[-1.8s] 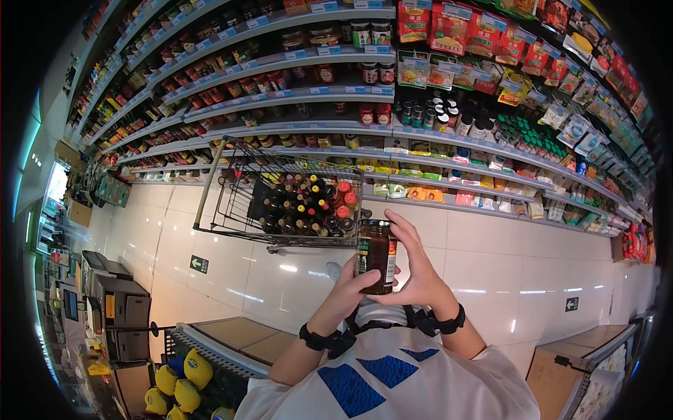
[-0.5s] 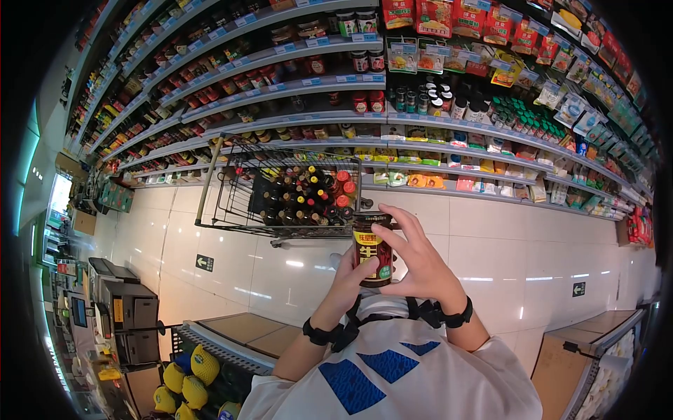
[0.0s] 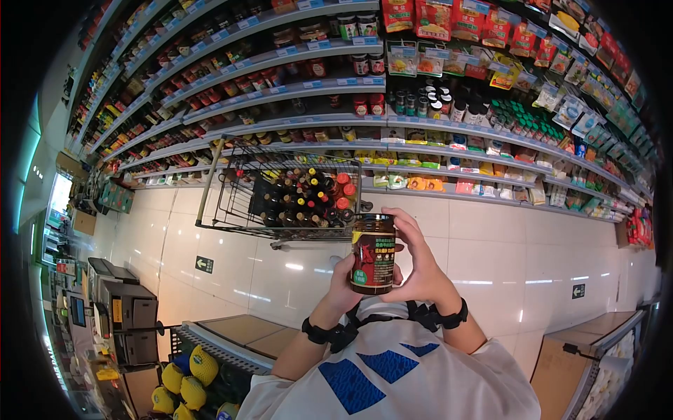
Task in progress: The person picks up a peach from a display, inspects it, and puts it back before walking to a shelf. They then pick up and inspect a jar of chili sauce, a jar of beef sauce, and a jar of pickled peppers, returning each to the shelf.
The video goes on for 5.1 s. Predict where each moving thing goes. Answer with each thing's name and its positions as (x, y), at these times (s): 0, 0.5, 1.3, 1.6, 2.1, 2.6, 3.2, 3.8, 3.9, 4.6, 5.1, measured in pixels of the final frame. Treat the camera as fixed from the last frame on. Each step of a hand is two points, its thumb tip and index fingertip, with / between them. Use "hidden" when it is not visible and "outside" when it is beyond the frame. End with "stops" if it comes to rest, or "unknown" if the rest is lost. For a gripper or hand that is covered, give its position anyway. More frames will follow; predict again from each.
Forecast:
dark sauce jar with yellow and black label: (373, 253) (374, 254) (370, 258) (357, 238) (306, 166) (246, 154) (238, 162) (270, 150) (278, 147) (326, 110) (331, 101)
left hand: (346, 250)/(393, 245) (353, 255)/(387, 248) (382, 266)/(370, 218) (365, 260)/(350, 208) (301, 198)/(309, 180) (248, 180)/(235, 153) (232, 187)/(229, 167) (269, 172)/(264, 155) (275, 166)/(270, 151) (303, 202)/(297, 198) (313, 261)/(311, 266)
right hand: (381, 294)/(393, 214) (371, 294)/(377, 223) (366, 272)/(361, 236) (344, 263)/(347, 216) (302, 153)/(323, 128) (248, 148)/(265, 128) (240, 157)/(253, 147) (267, 143)/(280, 132) (275, 142)/(288, 132) (322, 117)/(333, 103) (329, 104)/(334, 96)

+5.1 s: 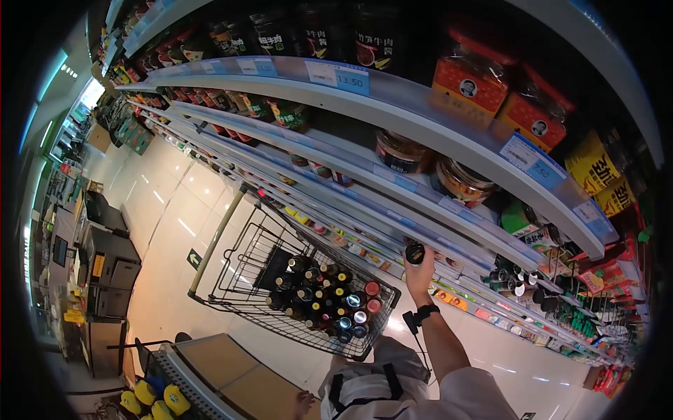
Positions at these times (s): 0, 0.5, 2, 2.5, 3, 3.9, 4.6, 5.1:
dark sauce jar with yellow and black label: (414, 252) hidden (421, 232) stops
beef sauce jar with red and black label: (354, 298) (354, 298) (354, 298) (354, 298) (354, 298) (354, 298) (343, 300) (358, 325)
left hand: (311, 394)/(308, 391) (307, 392)/(309, 387) (245, 308)/(237, 313) (246, 307)/(238, 311) (244, 305)/(237, 308) (242, 306)/(236, 310) (238, 304)/(229, 304) (244, 308)/(229, 303)
right hand: (409, 255)/(421, 245) (411, 240)/(420, 237) (381, 308)/(387, 310) (380, 308)/(384, 311) (378, 310)/(382, 312) (376, 313)/(380, 315) (336, 307)/(332, 290) (334, 336)/(353, 316)

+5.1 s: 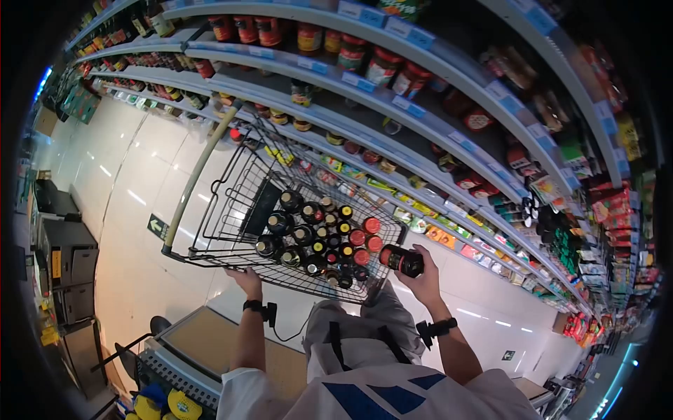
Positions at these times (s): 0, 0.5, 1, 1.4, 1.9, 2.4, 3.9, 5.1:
beef sauce jar with red and black label: (402, 260) (426, 319) (403, 321) (400, 318) (394, 326) (384, 328) (383, 336) (362, 341)
left hand: (247, 268)/(226, 265) (403, 356)/(409, 321) (408, 365)/(419, 334) (397, 364)/(415, 325) (415, 368)/(409, 328) (414, 381)/(389, 343) (403, 374)/(400, 341) (367, 392)/(396, 350)
right hand: (397, 275)/(416, 247) (436, 344)/(474, 295) (456, 358)/(458, 296) (410, 390)/(469, 318) (407, 390)/(444, 364) (395, 379)/(434, 344) (398, 399)/(405, 381) (391, 399)/(411, 366)

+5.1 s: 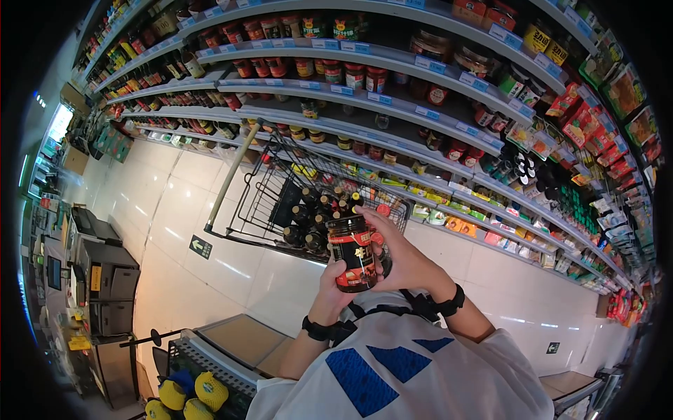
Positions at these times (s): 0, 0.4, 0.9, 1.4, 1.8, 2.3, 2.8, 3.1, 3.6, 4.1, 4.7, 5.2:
beef sauce jar with red and black label: (352, 254) (358, 253) (360, 249) (357, 250) (350, 253) (360, 247) (380, 231) (384, 218) (403, 186) (409, 173) (400, 173) (393, 213)
left hand: (339, 260)/(367, 237) (350, 252)/(366, 237) (376, 278)/(360, 232) (359, 250)/(358, 234) (357, 254)/(352, 241) (368, 247)/(363, 237) (393, 241)/(378, 223) (393, 233)/(378, 210) (398, 219)/(383, 197) (416, 200)/(394, 177) (397, 198)/(391, 187) (357, 230)/(395, 239)
right hand: (369, 285)/(362, 217) (372, 287)/(363, 229) (370, 278)/(367, 275) (363, 284)/(363, 238) (362, 261)/(362, 224) (401, 234)/(392, 235) (395, 231)/(387, 218) (383, 230)/(379, 213) (412, 178)/(395, 183) (421, 167)/(397, 164) (421, 168)/(401, 161) (414, 209)/(387, 189)

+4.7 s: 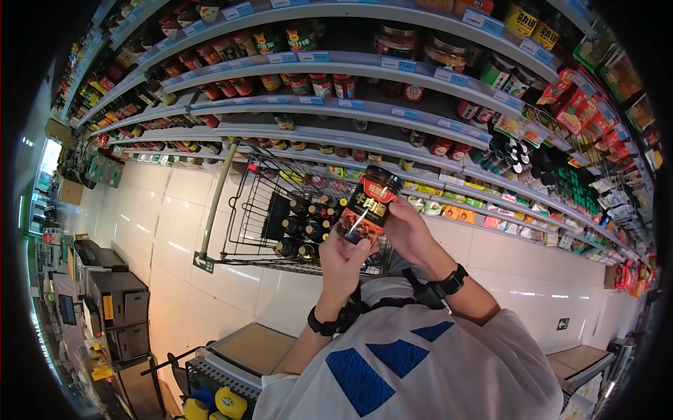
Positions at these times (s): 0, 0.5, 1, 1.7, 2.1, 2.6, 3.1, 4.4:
beef sauce jar with red and black label: (368, 206) (359, 258) (367, 279) (380, 261) (401, 210) (403, 145) (400, 139) hidden
left hand: (365, 236)/(360, 220) (326, 277)/(367, 277) (355, 307)/(363, 284) (381, 290)/(372, 258) (352, 276)/(343, 254) (331, 315)/(327, 312) (355, 320)/(348, 320) (348, 320)/(343, 318)
right hand: (389, 202)/(369, 190) (376, 260)/(351, 233) (385, 281)/(351, 243) (372, 279)/(374, 244) (387, 223)/(400, 196) (398, 152)/(405, 133) (395, 144)/(402, 139) (403, 163)/(403, 156)

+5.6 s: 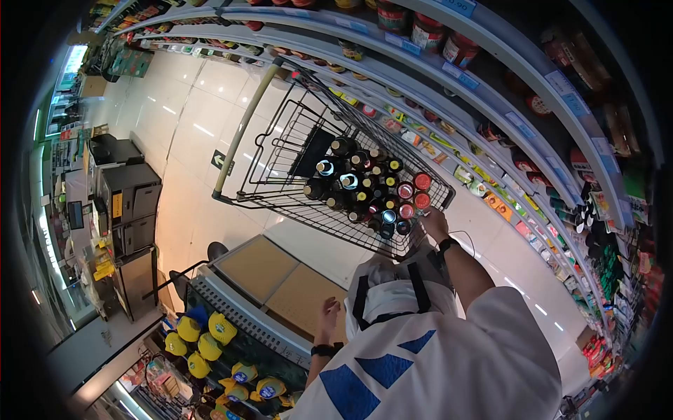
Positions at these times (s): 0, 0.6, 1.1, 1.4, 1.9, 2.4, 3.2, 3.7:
red-lidded jar of pickled peppers: (422, 182) (422, 182) (420, 179) (422, 179) (419, 178) (421, 187) (391, 283) (358, 327)
left hand: (338, 302)/(335, 297) (297, 210)/(293, 214) (298, 210)/(290, 214) (297, 213)/(291, 214) (297, 214)/(289, 215) (297, 214)/(288, 215) (339, 256)/(314, 238) (357, 336)/(338, 316)
right hand: (416, 217)/(423, 208) (423, 210)/(427, 201) (409, 177)/(422, 178) (409, 175)/(428, 178) (409, 178)/(427, 179) (409, 192)/(432, 186) (385, 310)/(403, 275) (343, 366)/(355, 323)

